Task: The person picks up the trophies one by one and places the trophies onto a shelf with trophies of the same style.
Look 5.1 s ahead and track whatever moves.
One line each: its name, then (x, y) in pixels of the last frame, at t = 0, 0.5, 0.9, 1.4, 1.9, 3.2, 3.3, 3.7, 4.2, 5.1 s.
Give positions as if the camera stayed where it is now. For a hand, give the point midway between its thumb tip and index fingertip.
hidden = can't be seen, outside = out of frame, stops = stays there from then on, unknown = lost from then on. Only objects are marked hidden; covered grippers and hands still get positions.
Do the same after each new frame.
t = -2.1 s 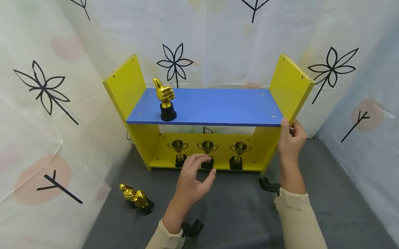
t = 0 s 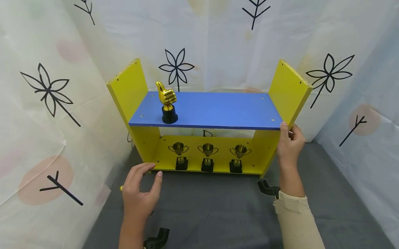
left hand: (157, 170) (149, 176) (143, 181) (141, 184) (142, 185) (137, 191) (138, 191) (139, 193) (141, 196) (145, 197)

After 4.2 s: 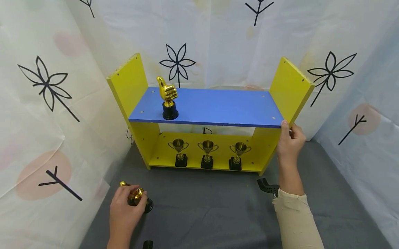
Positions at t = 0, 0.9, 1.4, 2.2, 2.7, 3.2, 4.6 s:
gold thumbs-up trophy with black base: (143, 199) (143, 197) (149, 194) (160, 191) stops
left hand: (141, 193) (145, 193) (150, 190) (161, 188) stops

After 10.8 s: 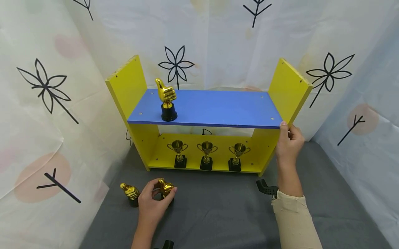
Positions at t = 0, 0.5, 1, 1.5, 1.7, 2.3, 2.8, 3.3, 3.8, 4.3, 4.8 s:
gold thumbs-up trophy with black base: (166, 190) (167, 189) (166, 190) (166, 191) (167, 190) (170, 190) (173, 189) (175, 187) (177, 185) (179, 183) (180, 182)
left hand: (169, 186) (170, 185) (169, 186) (168, 187) (169, 187) (173, 187) (175, 186) (177, 184) (179, 182) (181, 180) (182, 179)

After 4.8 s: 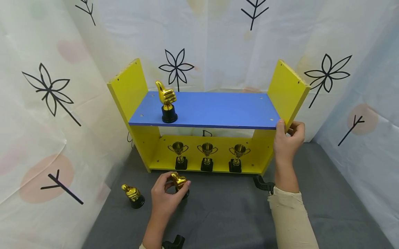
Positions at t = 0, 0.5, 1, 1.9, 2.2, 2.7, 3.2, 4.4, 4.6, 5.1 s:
gold thumbs-up trophy with black base: (181, 183) (182, 183) (183, 182) (186, 181) (188, 180) (189, 179) (191, 176) (195, 170) stops
left hand: (183, 180) (184, 179) (186, 178) (188, 177) (189, 176) (191, 175) (193, 172) (197, 166) (198, 165) (199, 163)

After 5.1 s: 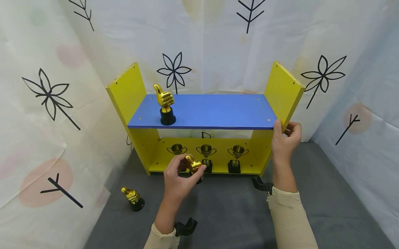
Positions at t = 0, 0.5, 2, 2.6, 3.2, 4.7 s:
gold thumbs-up trophy with black base: (195, 168) (196, 167) (199, 161) (201, 158) (201, 154) (201, 153)
left hand: (198, 164) (199, 163) (201, 157) (202, 154) (203, 151) (203, 149)

